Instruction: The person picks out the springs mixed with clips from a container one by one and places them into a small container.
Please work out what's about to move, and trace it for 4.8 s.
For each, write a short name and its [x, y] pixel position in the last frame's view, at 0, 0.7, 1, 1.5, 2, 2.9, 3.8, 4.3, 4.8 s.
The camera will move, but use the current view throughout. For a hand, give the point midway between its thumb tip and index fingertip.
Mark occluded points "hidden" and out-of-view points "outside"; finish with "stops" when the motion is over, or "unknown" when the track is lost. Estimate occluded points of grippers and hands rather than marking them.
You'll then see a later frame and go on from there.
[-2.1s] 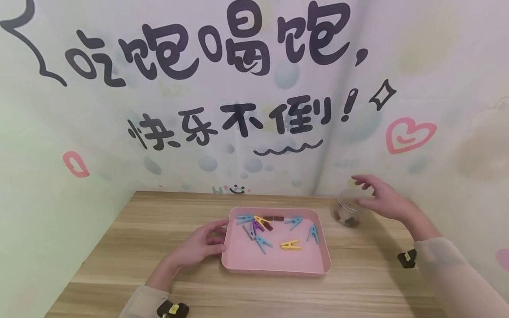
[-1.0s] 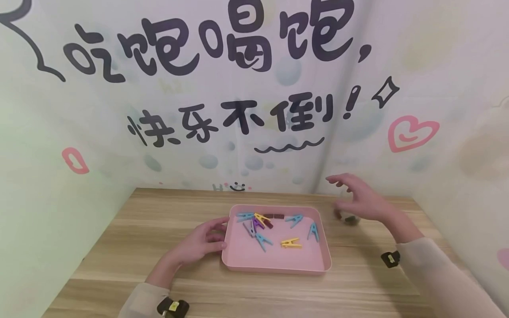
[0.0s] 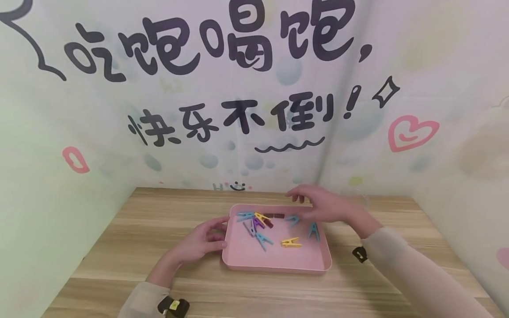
reddish-brown coil spring: [269, 223] [269, 223] [269, 223] [270, 223] [273, 223] [280, 226] [292, 219] [299, 215] [309, 210]
right hand: [291, 206] [271, 220] [270, 225] [268, 226] [269, 229] [276, 232] [290, 223] [298, 219] [305, 216]

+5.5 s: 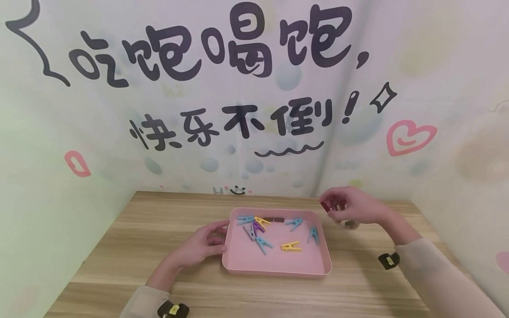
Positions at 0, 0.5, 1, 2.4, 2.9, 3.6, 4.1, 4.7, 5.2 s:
reddish-brown coil spring: [326, 206] [342, 199] [353, 197] hidden hidden hidden hidden hidden hidden
brown coil spring: [279, 220] [279, 220] [279, 220] [279, 220] [279, 220] [279, 220] [279, 220] [283, 225] [283, 230]
right hand: [323, 209] [338, 203] [352, 200] [337, 191] [313, 203] [286, 221] [277, 226] [279, 230] [280, 234]

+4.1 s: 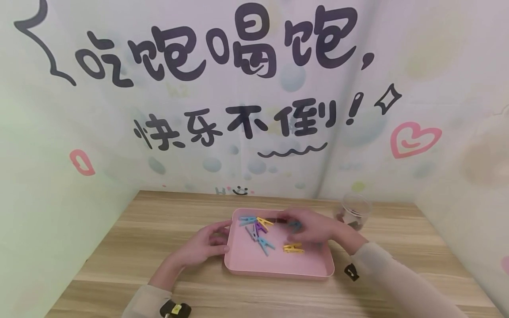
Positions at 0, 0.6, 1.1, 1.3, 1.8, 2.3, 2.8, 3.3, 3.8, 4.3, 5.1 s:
brown coil spring: [282, 221] [286, 226] [286, 231] [286, 233] [287, 233] [293, 227] [306, 221] [319, 215] [331, 210] [342, 207] [355, 202]
right hand: [280, 227] [282, 231] [283, 235] [284, 236] [286, 236] [291, 233] [306, 224] [317, 219] [330, 214] [339, 209] [354, 203]

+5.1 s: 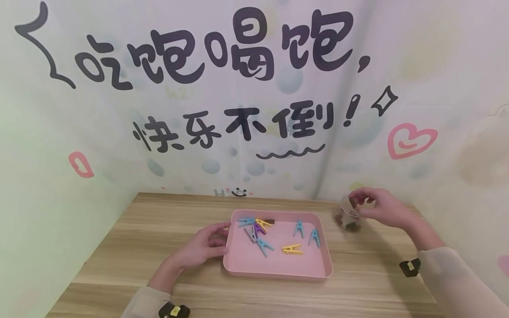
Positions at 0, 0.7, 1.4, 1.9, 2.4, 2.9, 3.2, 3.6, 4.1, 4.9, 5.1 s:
brown coil spring: [270, 222] [270, 222] [270, 222] [270, 222] [270, 222] [270, 222] [270, 222] [270, 222] [276, 226] [287, 229] [288, 229]
right hand: [351, 204] [354, 201] [348, 192] [334, 193] [310, 204] [288, 215] [277, 223] [268, 228] [269, 231] [283, 233] [285, 234]

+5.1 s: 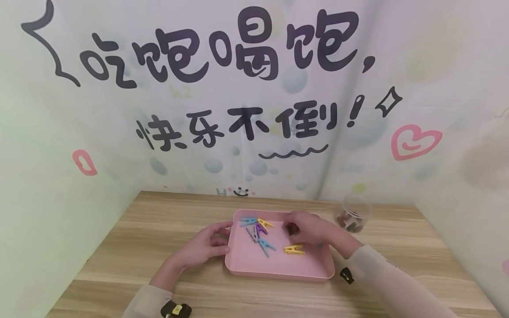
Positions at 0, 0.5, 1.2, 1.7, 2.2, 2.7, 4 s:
brown coil spring: [290, 230] [290, 231] [292, 227] [301, 223] [312, 219] [326, 215] [361, 203]
right hand: [287, 234] [285, 236] [288, 230] [298, 224] [309, 222] [324, 217] [358, 205]

